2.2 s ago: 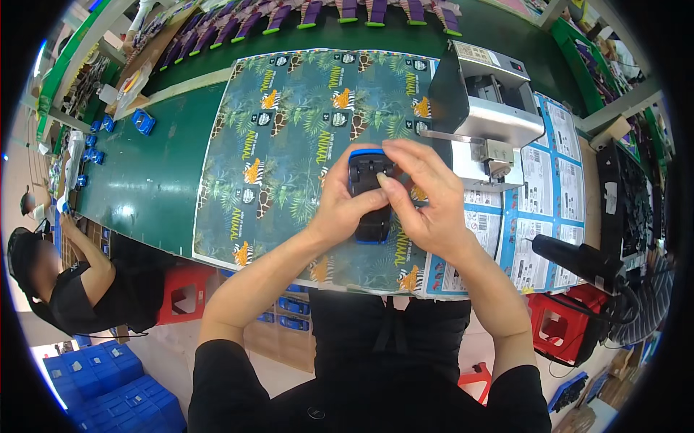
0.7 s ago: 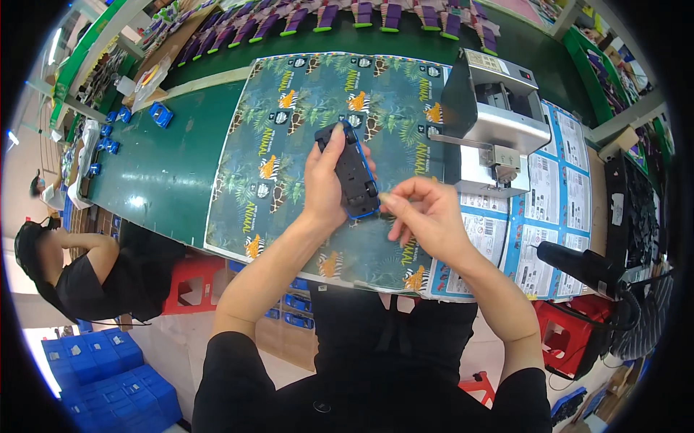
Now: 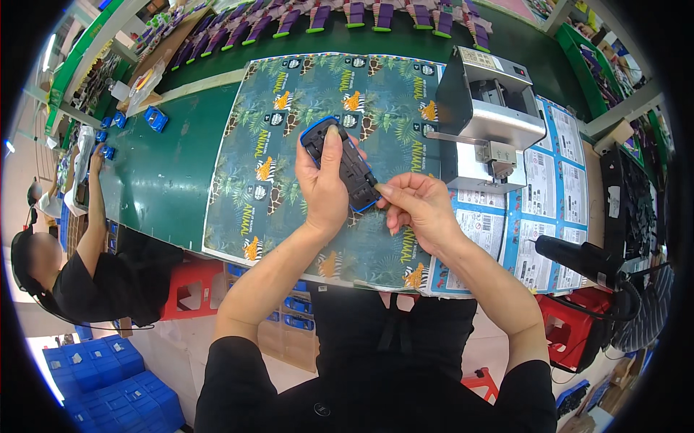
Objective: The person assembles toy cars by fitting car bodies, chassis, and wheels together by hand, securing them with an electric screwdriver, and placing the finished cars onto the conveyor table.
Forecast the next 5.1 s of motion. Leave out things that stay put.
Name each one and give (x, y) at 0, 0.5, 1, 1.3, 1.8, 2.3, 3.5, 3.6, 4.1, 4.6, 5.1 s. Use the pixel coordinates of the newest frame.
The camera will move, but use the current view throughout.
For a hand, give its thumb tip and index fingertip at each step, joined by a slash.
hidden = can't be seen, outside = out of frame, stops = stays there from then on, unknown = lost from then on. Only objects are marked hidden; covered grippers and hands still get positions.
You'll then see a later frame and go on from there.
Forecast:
blue toy car body: (340, 165) (342, 165) (342, 163) (335, 157) (340, 159) (341, 160) (355, 170) (356, 177) (352, 181) (355, 183) (352, 230)
black toy car chassis plate: (340, 166) (342, 166) (341, 164) (334, 158) (340, 161) (342, 162) (370, 164) (375, 171) (373, 174) (373, 164) (411, 208)
left hand: (332, 134)/(335, 132) (331, 135)/(334, 133) (331, 132)/(333, 132) (321, 129)/(325, 128) (332, 135)/(330, 130) (334, 138)/(330, 134) (351, 151)/(328, 143) (354, 160)/(332, 152) (351, 165)/(326, 160) (338, 169)/(330, 158) (350, 205)/(349, 194)
right hand: (383, 187)/(385, 192) (383, 188)/(384, 187) (386, 180)/(386, 181) (384, 179)/(382, 183) (384, 183)/(386, 183) (388, 182)/(392, 179) (418, 160)/(415, 162) (417, 163)/(415, 164) (411, 164)/(408, 164) (418, 169)/(416, 168) (449, 216)/(451, 213)

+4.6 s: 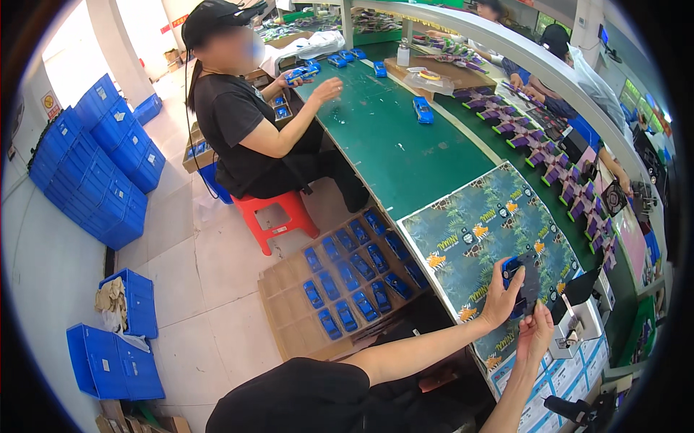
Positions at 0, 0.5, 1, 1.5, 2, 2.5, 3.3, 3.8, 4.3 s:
blue toy car body: (514, 284) (494, 304) (490, 318) (488, 323) (490, 321) (439, 383) (428, 384) (420, 398) (414, 401)
black toy car chassis plate: (528, 284) (518, 322) stops
left hand: (520, 270)/(512, 260) (510, 291)/(508, 286) (507, 306)/(503, 302) (504, 311)/(503, 304) (505, 312)/(504, 305) (447, 385)/(453, 372) (436, 384)/(441, 377) (422, 404)/(433, 396) (418, 404)/(427, 398)
right hand: (541, 305)/(539, 304) (528, 343)/(527, 344) (489, 359)/(496, 355) (478, 351)/(488, 341) (477, 347)/(480, 345) (420, 403)/(430, 397) (413, 405)/(424, 399) (434, 415)/(444, 407) (431, 406)/(436, 397)

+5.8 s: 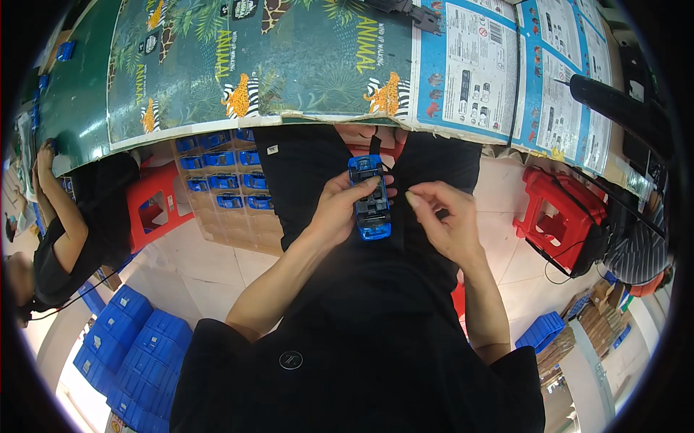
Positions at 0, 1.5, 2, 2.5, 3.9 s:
blue toy car body: (370, 197) (341, 198) (345, 184) (347, 185) (363, 186)
black toy car chassis plate: (397, 8) (433, 162) (375, 269) (380, 292) (376, 191)
left hand: (374, 181)/(382, 172) (347, 177)/(354, 154) (355, 163)/(357, 139) (354, 163)/(360, 145) (295, 169)/(370, 144)
right hand: (414, 200)/(415, 193) (426, 223)/(432, 160) (373, 290)/(380, 258) (386, 304)/(392, 270) (359, 227)/(400, 177)

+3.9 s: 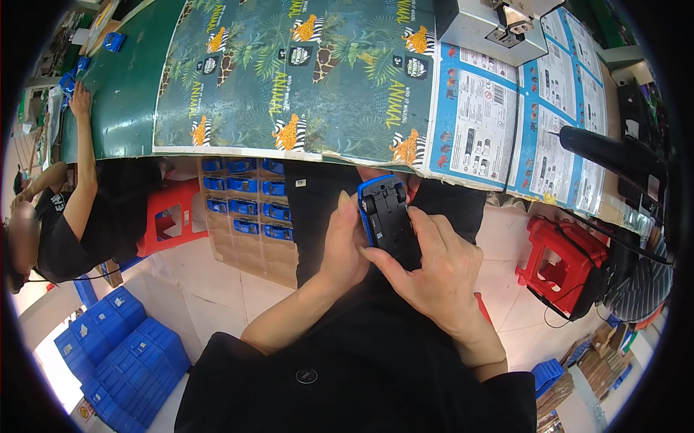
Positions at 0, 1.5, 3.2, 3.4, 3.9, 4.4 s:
blue toy car body: (382, 219) (385, 235) (380, 216) (382, 216) (397, 236) (406, 247)
black toy car chassis plate: (393, 224) (383, 235) (375, 216) (379, 217) (394, 244) (401, 254)
left hand: (328, 197)/(390, 184) (396, 218)/(397, 197) (384, 206)/(385, 192) (382, 200)/(385, 183) (413, 242)/(410, 220) (418, 259)/(414, 233)
right hand: (376, 253)/(413, 213) (387, 250)/(388, 232) (398, 245)/(397, 228) (401, 245)/(399, 227) (400, 236)/(409, 199) (405, 237)/(405, 217)

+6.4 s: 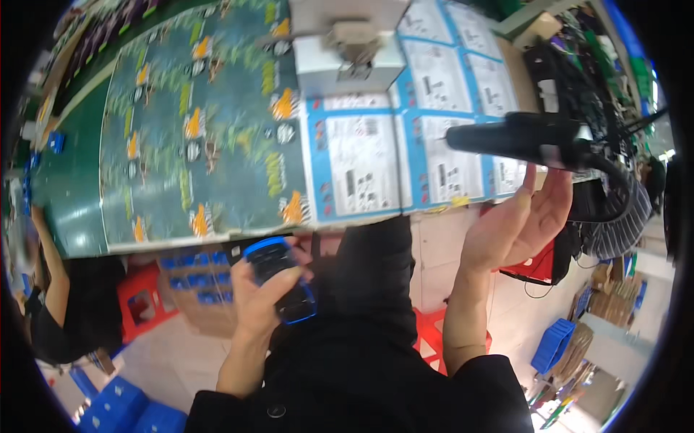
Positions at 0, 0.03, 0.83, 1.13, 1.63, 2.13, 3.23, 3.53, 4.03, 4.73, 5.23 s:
blue toy car body: (280, 279) (274, 274) (284, 178) (290, 179) (295, 179) (295, 179) (303, 183) (306, 186) (303, 184) (256, 156) (270, 148)
black toy car chassis plate: (281, 281) (277, 276) (275, 181) (278, 183) (284, 181) (285, 184) (291, 186) (294, 187) (291, 188) (247, 162) (257, 155)
black electric screwdriver: (518, 140) (518, 140) (481, 95) (508, 69) outside (406, 18) (407, 134) (384, 130) (405, 146) outside (443, 157)
left hand: (302, 269)/(296, 238) (290, 266)/(285, 234) (278, 157)/(281, 136) (281, 158)/(286, 139) (296, 157)/(294, 139) (297, 156)/(293, 137) (311, 160)/(307, 142) (312, 165)/(309, 145) (310, 164)/(306, 145) (257, 160)/(242, 124) (273, 151)/(247, 119)
right hand: (523, 201)/(556, 179) (533, 187)/(570, 170) (531, 128)/(448, 61) (584, 107)/(484, 21) outside outside (465, 174)/(338, 45) (344, 197)/(327, 90) (378, 214)/(344, 102) outside (501, 137)/(420, 105)

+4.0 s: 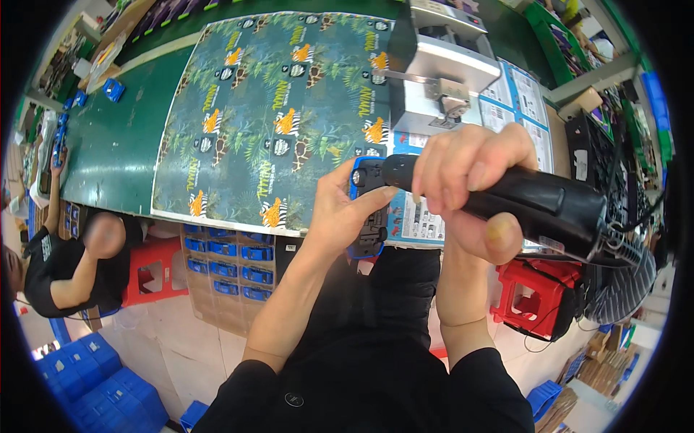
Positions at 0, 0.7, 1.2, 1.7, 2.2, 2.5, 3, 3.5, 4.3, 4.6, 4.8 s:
blue toy car body: (369, 206) (322, 169) (339, 165) (341, 169) (345, 171) (343, 172) (340, 120) (164, 116) (57, 134) stops
black toy car chassis plate: (370, 207) (332, 173) (343, 170) (343, 173) (346, 173) (345, 177) hidden hidden hidden hidden hidden
black electric screwdriver: (499, 198) (544, 89) (516, 211) (471, 218) (467, 222) (473, 224) (535, 170) (536, 178) (522, 184) stops
left hand: (392, 191)/(390, 173) (344, 174)/(334, 139) (361, 171)/(339, 136) (361, 171)/(343, 137) (363, 174)/(347, 140) (340, 151)/(349, 145) (339, 149)/(343, 114) (171, 151)/(135, 124) (142, 109)/(114, 106) (135, 89)/(110, 85) (137, 94)/(112, 89)
right hand: (510, 231)/(484, 166) (513, 51)/(512, 64) (554, 204)/(520, 179) (435, 248)/(443, 207) (437, 278)/(443, 228) (466, 271)/(468, 221) (528, 148)/(535, 141) (534, 158)/(536, 157) (549, 164)/(532, 176) (568, 173)/(549, 170) (560, 179)/(549, 169)

